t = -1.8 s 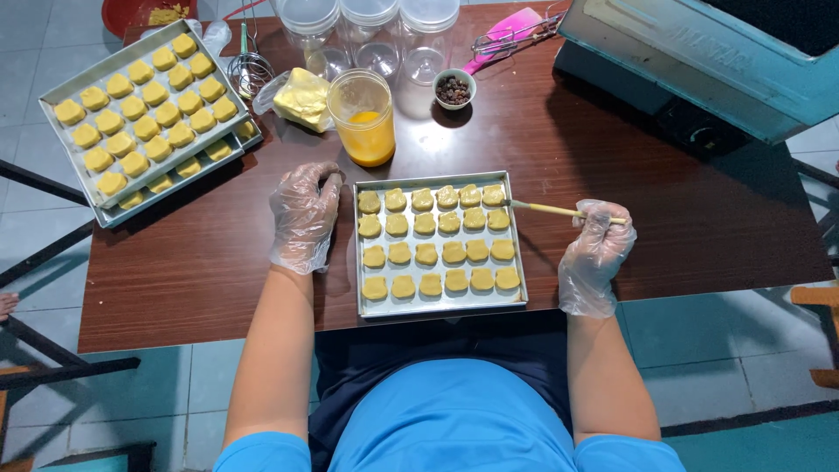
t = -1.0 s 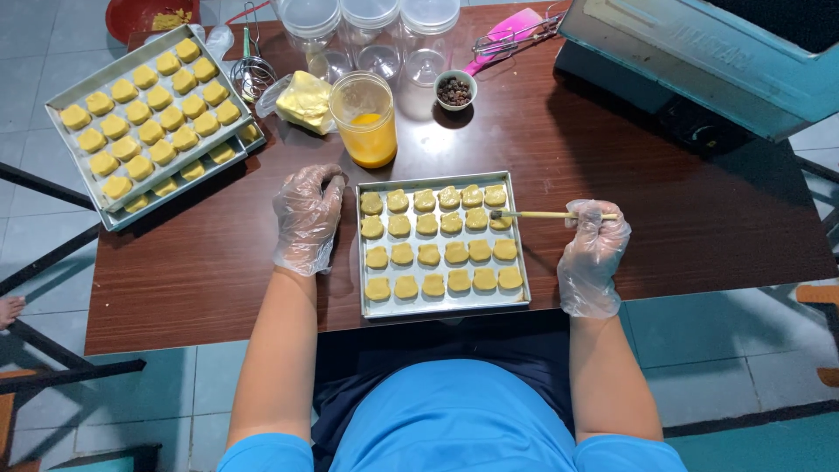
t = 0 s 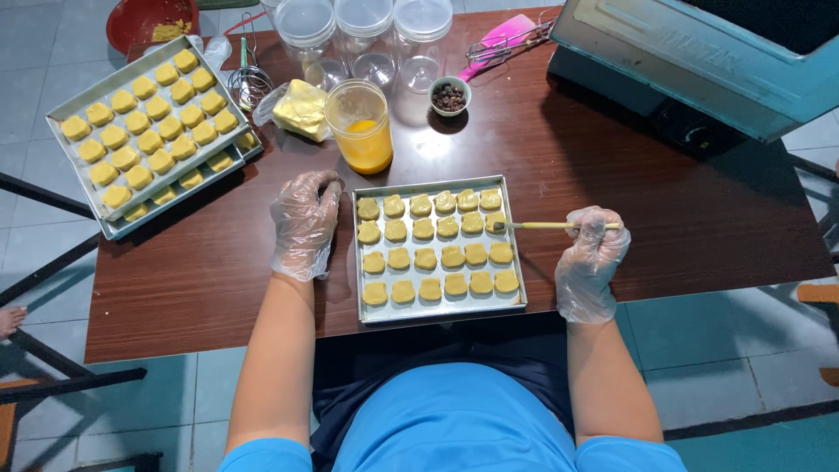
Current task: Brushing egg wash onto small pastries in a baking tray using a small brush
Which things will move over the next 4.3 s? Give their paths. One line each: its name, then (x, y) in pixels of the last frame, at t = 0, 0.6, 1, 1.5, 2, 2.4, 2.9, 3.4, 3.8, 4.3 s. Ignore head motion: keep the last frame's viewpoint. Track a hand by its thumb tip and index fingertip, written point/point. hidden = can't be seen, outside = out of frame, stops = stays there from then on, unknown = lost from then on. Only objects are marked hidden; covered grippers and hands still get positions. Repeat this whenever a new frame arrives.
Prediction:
right hand: (597, 206)/(575, 230) (600, 208)/(577, 230) (582, 207)/(568, 226) (583, 210)/(567, 229) (595, 209)/(577, 225) (577, 211)/(563, 229) (582, 219)/(567, 229) (600, 235)/(574, 240) (602, 238)/(573, 240) (587, 229)/(563, 233)

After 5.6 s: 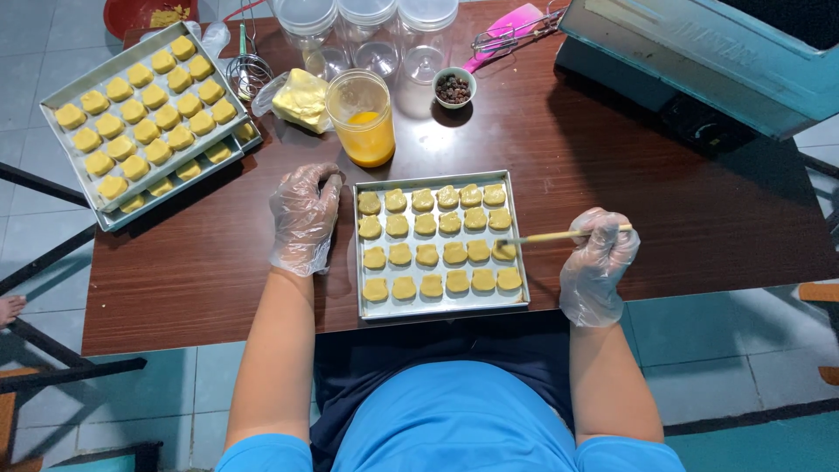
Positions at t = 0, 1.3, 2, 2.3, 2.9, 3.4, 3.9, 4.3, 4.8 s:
small wooden-handled pastry brush: (564, 235) (565, 236) (568, 240) (575, 233) (404, 75) (366, 95) (354, 115) (384, 49) (400, 41)
right hand: (613, 219)/(584, 237) (617, 216)/(585, 238) (618, 220)/(587, 239) (626, 212)/(597, 235) (416, 53)/(410, 54) (371, 89)/(359, 91) (348, 99)/(348, 99) (392, 18)/(395, 18) (414, 8)/(419, 8)

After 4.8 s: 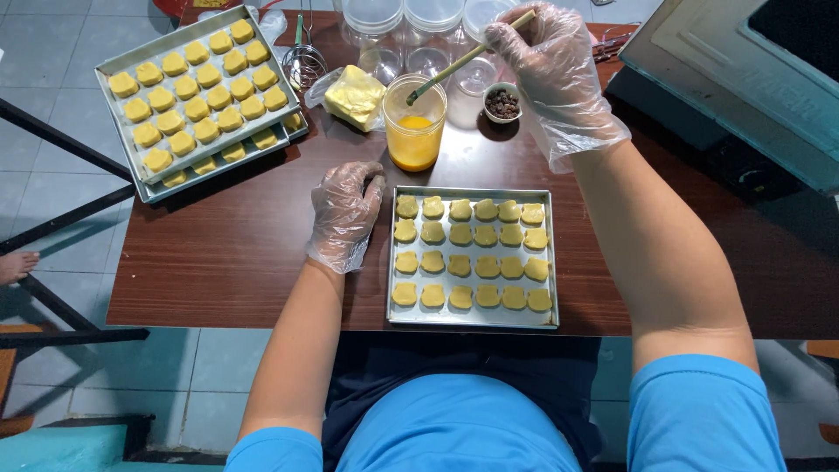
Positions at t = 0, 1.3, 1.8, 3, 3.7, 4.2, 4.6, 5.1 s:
small wooden-handled pastry brush: (469, 56) (466, 81) (458, 92) (467, 82) (586, 160) (612, 258) (601, 263) (594, 265)
right hand: (489, 27)/(494, 27) (485, 34)/(491, 57) (484, 48)/(482, 58) (497, 46)/(492, 61) (636, 135)/(617, 157) (642, 242)/(639, 255) (641, 245)/(620, 255) (631, 250)/(623, 259)

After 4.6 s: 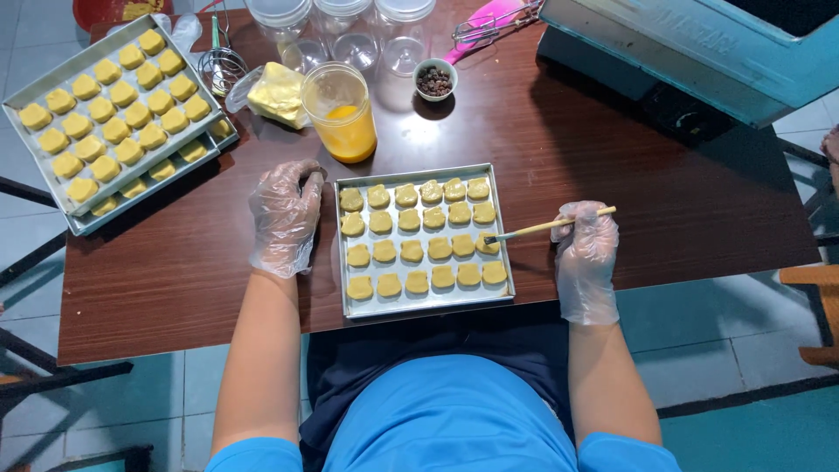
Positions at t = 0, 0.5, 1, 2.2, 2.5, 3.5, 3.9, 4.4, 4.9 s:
small wooden-handled pastry brush: (549, 226) (545, 229) (547, 230) (557, 239) (559, 246) (554, 237) (548, 236) (552, 231) (545, 233)
right hand: (583, 202)/(567, 215) (576, 209)/(572, 219) (577, 210)/(568, 223) (597, 219)/(577, 242) (600, 234)/(574, 250) (602, 231)/(571, 243) (588, 218)/(563, 238) (589, 213)/(568, 232) (582, 215)/(561, 235)

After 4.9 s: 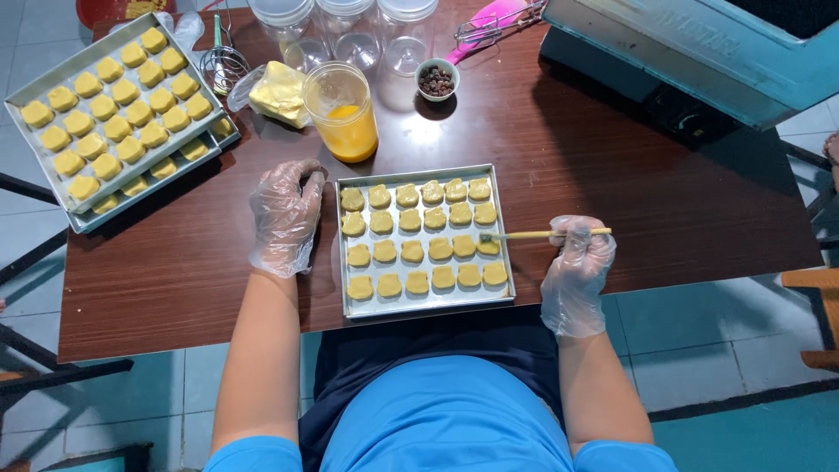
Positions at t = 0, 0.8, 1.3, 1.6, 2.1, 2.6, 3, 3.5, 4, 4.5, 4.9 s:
small wooden-handled pastry brush: (545, 233) (550, 238) (556, 244) (557, 242) (558, 245) (556, 247) (557, 242) (554, 246) (549, 247) (538, 248) (532, 249)
right hand: (583, 215)/(561, 235) (592, 217)/(565, 241) (604, 235)/(573, 249) (604, 237)/(571, 249) (605, 234)/(574, 247) (602, 233)/(569, 248) (606, 237)/(571, 248) (597, 240)/(566, 250) (592, 248)/(563, 254) (574, 260)/(547, 251) (568, 255)/(537, 252)

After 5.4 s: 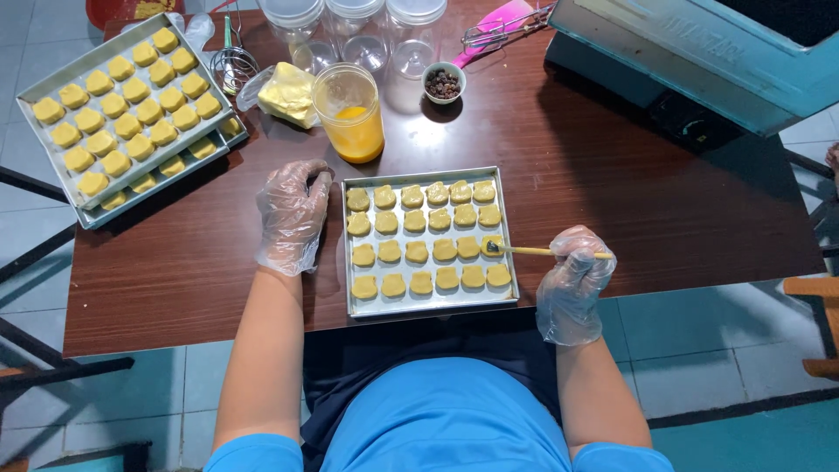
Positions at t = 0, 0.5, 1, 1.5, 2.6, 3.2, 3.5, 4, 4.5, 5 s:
small wooden-handled pastry brush: (549, 252) (557, 244) (529, 244) (528, 241) (518, 241) (522, 240) (525, 240) (523, 244) (534, 233) (525, 244)
right hand: (594, 254)/(558, 254) (609, 244)/(574, 249) (565, 235)/(546, 244) (563, 234)/(544, 243) (544, 228)/(534, 241) (554, 227)/(538, 241) (555, 223)/(541, 243) (551, 225)/(538, 240) (562, 218)/(550, 233) (552, 221)/(539, 238)

